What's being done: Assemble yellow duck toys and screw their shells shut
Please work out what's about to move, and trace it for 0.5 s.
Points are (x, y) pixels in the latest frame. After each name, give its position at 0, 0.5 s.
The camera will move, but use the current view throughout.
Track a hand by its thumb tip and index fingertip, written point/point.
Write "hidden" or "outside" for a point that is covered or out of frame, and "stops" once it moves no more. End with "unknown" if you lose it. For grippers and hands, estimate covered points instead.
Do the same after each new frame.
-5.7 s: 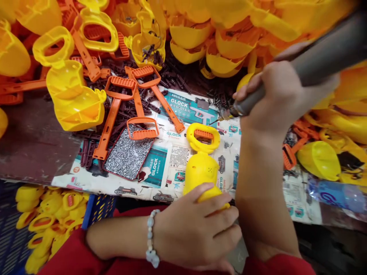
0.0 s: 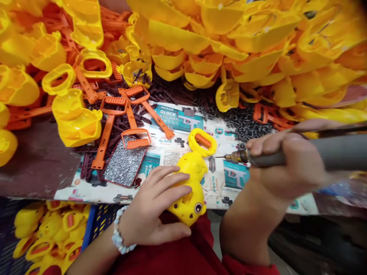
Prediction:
yellow duck toy with handle: (191, 177) (196, 171)
left hand: (192, 234)/(191, 193) (197, 207)/(198, 202)

